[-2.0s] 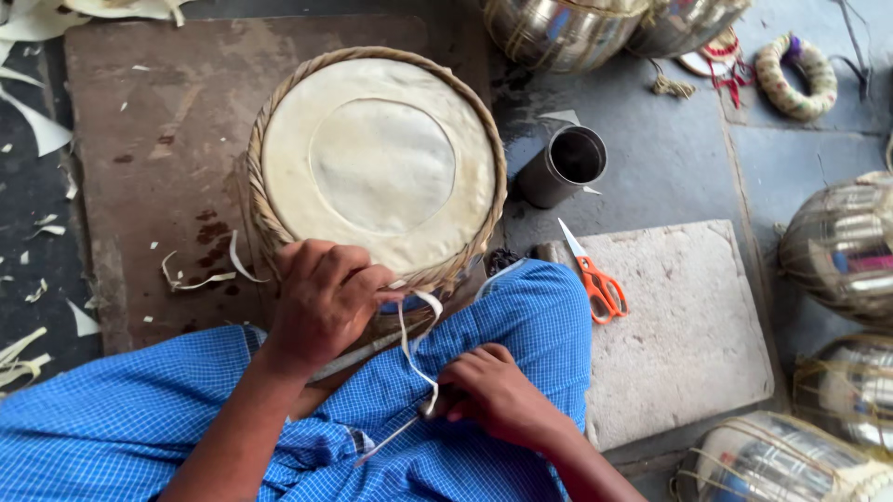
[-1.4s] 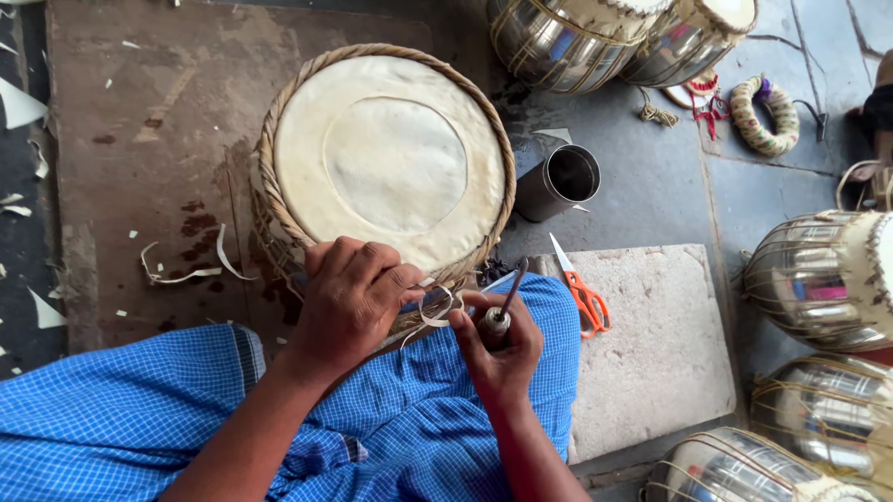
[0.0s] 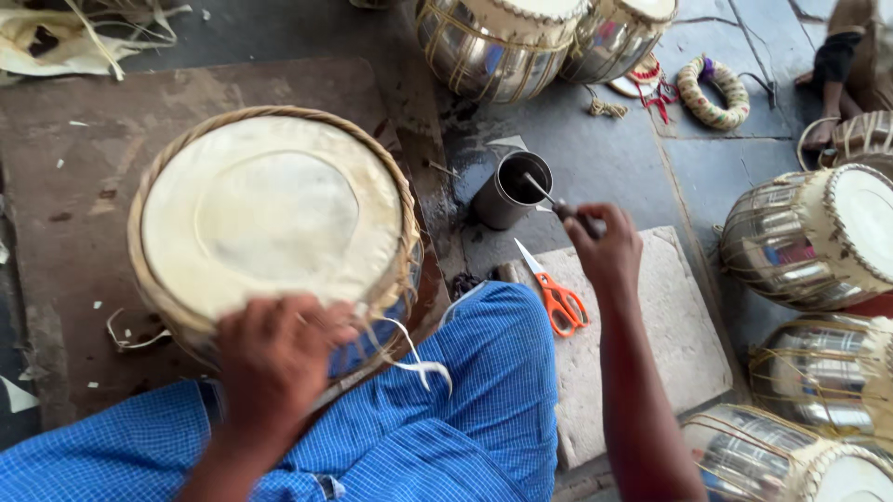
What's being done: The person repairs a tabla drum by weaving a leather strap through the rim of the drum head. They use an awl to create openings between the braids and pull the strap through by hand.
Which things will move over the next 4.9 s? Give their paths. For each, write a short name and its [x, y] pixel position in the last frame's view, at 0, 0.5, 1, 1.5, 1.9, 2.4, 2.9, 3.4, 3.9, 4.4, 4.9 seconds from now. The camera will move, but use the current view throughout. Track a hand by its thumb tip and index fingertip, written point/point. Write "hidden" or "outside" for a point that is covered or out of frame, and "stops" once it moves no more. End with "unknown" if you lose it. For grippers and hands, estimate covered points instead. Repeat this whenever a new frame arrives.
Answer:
tabla drum with braided rim: [276, 237] [283, 258] [263, 253] [261, 255] [261, 255] [265, 247] [280, 244] stops
awl with wooden handle: [572, 213] [546, 171] [548, 196] [266, 227] [155, 243] [196, 319] [280, 277] stops
pale leather strap: [416, 363] [416, 363] [416, 363] [416, 363] [416, 363] [416, 363] [416, 363] [332, 420] [320, 408] stops
left hand: [336, 330]/[342, 310] [299, 395]/[300, 370] [280, 340]/[268, 304] [280, 343]/[273, 315] [261, 332]/[257, 301] [253, 316]/[251, 295] [303, 397]/[294, 405] [318, 395]/[304, 399] [355, 415]/[348, 369] [352, 418]/[355, 391] [319, 392]/[314, 388]
right hand: [566, 219]/[583, 205] [530, 169]/[552, 128] [574, 176]/[594, 160] [328, 203]/[348, 189] [183, 180]/[214, 196] [216, 215]/[232, 280] [365, 302]/[362, 295] [346, 430]/[335, 449] [341, 433]/[342, 420] [346, 420]/[357, 398] [362, 382]/[377, 347]

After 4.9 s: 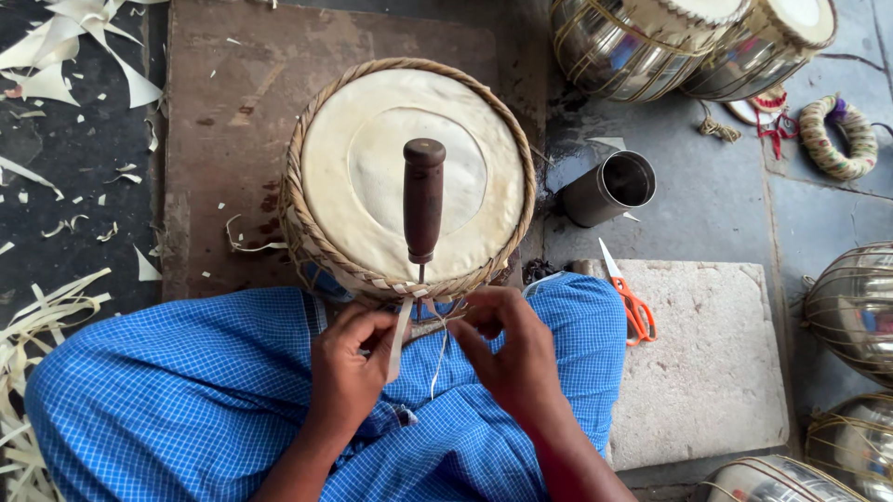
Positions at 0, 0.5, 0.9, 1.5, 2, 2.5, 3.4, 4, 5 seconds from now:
awl with wooden handle: [423, 209] [423, 209] [423, 209] [423, 209] [415, 208] [429, 196] [448, 446] stops
pale leather strap: [400, 339] [401, 343] [402, 344] [402, 338] [405, 328] [437, 322] [441, 264] [462, 310] [437, 293]
left hand: [405, 327]/[401, 323] [407, 322]/[405, 316] [411, 324]/[409, 322] [410, 324]/[410, 311] [410, 313]/[399, 300] [422, 316]/[441, 296] [415, 293]/[416, 267] [430, 299]/[419, 279] [432, 295]/[420, 283]
right hand: [451, 327]/[473, 299] [432, 354]/[438, 341] [430, 349]/[432, 330] [444, 325]/[451, 320] [401, 177]/[418, 129] [451, 85]/[427, 74] [452, 255]/[460, 245] [434, 285]/[430, 259] [444, 312]/[449, 309]

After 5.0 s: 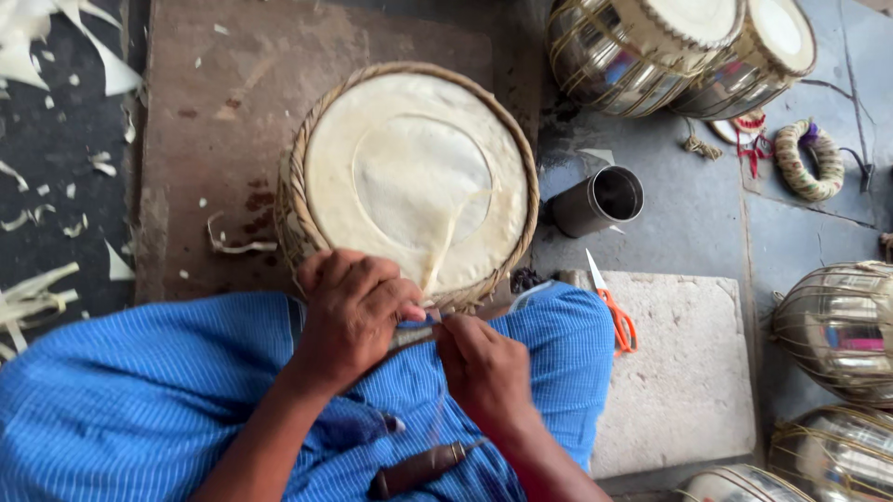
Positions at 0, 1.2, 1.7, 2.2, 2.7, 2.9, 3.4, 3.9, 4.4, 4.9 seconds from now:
tabla drum with braided rim: [410, 192] [400, 198] [413, 193] [403, 192] [399, 191] [401, 191] [398, 188] [383, 179] stops
awl with wooden handle: [430, 464] [669, 192] [741, 208] [523, 185] [408, 143] [386, 122] [440, 162] [547, 265] [542, 273] [551, 279]
pale leather strap: [435, 314] [436, 235] stops
left hand: [425, 309]/[413, 297] [401, 304]/[393, 288] [418, 303]/[410, 286] [425, 305]/[419, 285] [403, 282]/[406, 246] [399, 284]/[400, 245] [412, 286]/[413, 262] [422, 316]/[430, 283] [418, 289]/[421, 267] [430, 297]/[425, 266]
right hand: [435, 326]/[440, 322] [643, 190]/[684, 175] [749, 199]/[770, 192] [584, 190]/[606, 162] [492, 143]/[491, 143] [470, 135]/[441, 150] [543, 118]/[516, 133] [572, 257]/[591, 280] [582, 262]/[608, 283] [589, 269]/[621, 284]

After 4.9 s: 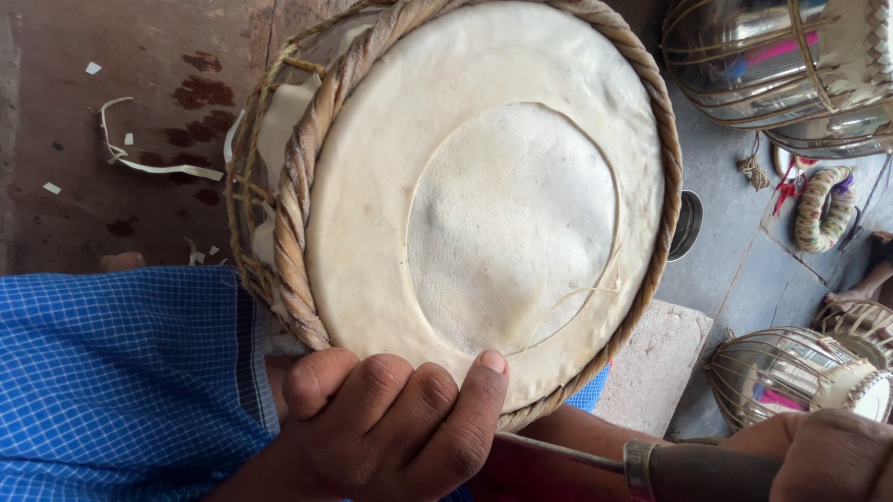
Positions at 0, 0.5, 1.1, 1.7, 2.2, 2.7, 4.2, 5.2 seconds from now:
tabla drum with braided rim: [465, 206] [460, 202] [473, 186] [504, 191] [501, 232] [487, 269] [501, 97] [458, 134]
awl with wooden handle: [684, 471] [609, 438] [555, 437] [565, 294] outside [652, 463] [427, 400] [626, 342]
pale leather strap: [527, 318] [527, 318] [527, 318] [527, 318] [527, 318] hidden [345, 139] outside
left hand: [481, 406]/[491, 367] [451, 368]/[481, 341] [450, 333]/[459, 287] [478, 289]/[494, 270] [457, 337]/[475, 331] [418, 431]/[437, 414] [497, 39]/[473, 14] [425, 74]/[403, 35]
right hand: outside outside [673, 316]/[622, 359] [707, 200]/[673, 146] unknown

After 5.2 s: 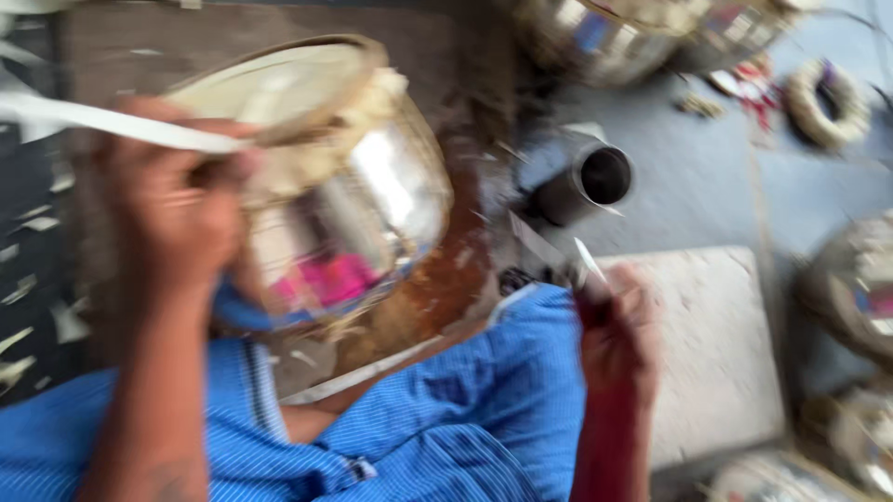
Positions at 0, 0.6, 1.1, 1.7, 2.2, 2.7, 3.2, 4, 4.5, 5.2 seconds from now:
tabla drum with braided rim: [314, 181] [317, 169] [320, 168] [317, 170] [321, 181] [346, 184] [347, 191] [356, 204] [352, 205] [352, 300]
awl with wooden handle: [593, 290] [674, 168] [455, 187] [377, 181] [430, 250] [441, 207] [444, 230] [437, 297] [515, 421] [486, 346]
pale leather strap: [126, 125] [148, 14] [142, 16] [163, 36] [232, 147] [340, 287] [402, 286] [326, 277] [427, 349] [427, 349]
left hand: [264, 156]/[247, 143] [239, 72]/[232, 63] [228, 66]/[227, 48] [220, 68]/[237, 51] [335, 148]/[340, 96] [391, 180]/[415, 139] [390, 175]/[371, 154] [417, 245]/[395, 222] [381, 228]/[358, 209] [344, 501]/outside
right hand: [632, 297]/[631, 273] [662, 170]/[660, 153] [450, 209]/[477, 179] [386, 225]/[367, 169] [422, 291]/[415, 202] [420, 230]/[443, 161] [465, 239]/[450, 203] [420, 338]/[456, 265] [510, 457]/[523, 390] [564, 314]/[555, 273]

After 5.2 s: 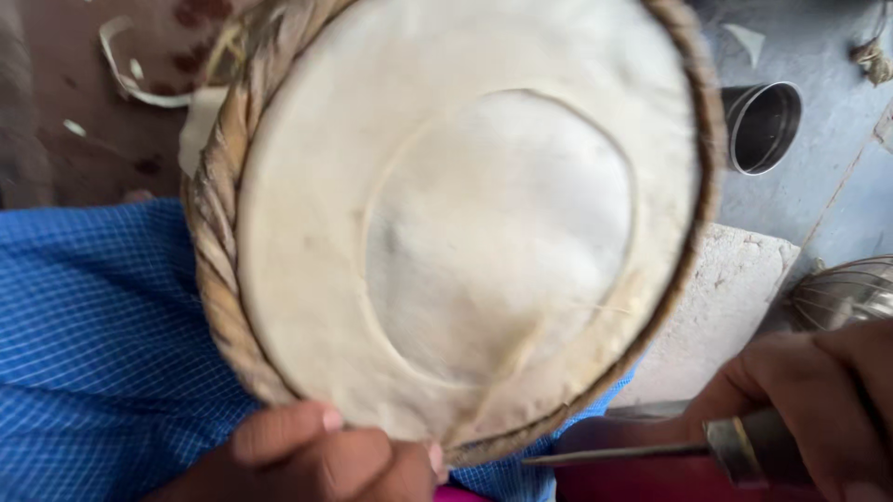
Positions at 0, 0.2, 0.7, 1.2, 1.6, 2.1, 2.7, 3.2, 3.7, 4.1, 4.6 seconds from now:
tabla drum with braided rim: [453, 216] [468, 231] [460, 190] [454, 173] [462, 178] [462, 178] [462, 178] [462, 178] [462, 178] [470, 159] [471, 190]
awl with wooden handle: [746, 446] [644, 410] [545, 445] [503, 297] [488, 263] [488, 263] [488, 263] [488, 263] [488, 263] [484, 234] hidden
pale leather strap: [540, 318] [540, 318] [540, 318] [540, 318] [391, 363] [392, 363] [379, 373] [377, 368] [382, 351] [415, 384] [437, 378]
left hand: [403, 464]/[400, 474] [401, 460]/[411, 464] [398, 449]/[425, 446] [431, 425]/[413, 400] [430, 401]/[410, 379] [375, 383]/[411, 363] [404, 394]/[411, 381] [406, 385]/[405, 376] [413, 388]/[412, 367] [437, 388]/[465, 373] [433, 373]/[471, 390]
right hand: [891, 451]/[886, 374] [779, 468]/[777, 386] [601, 425]/[608, 366] [655, 288]/[620, 226] [390, 398]/[377, 398] [439, 396]/[435, 389] [481, 393]/[483, 372] [452, 397]/[449, 379] [451, 356]/[453, 355] [458, 293]/[591, 259] outside

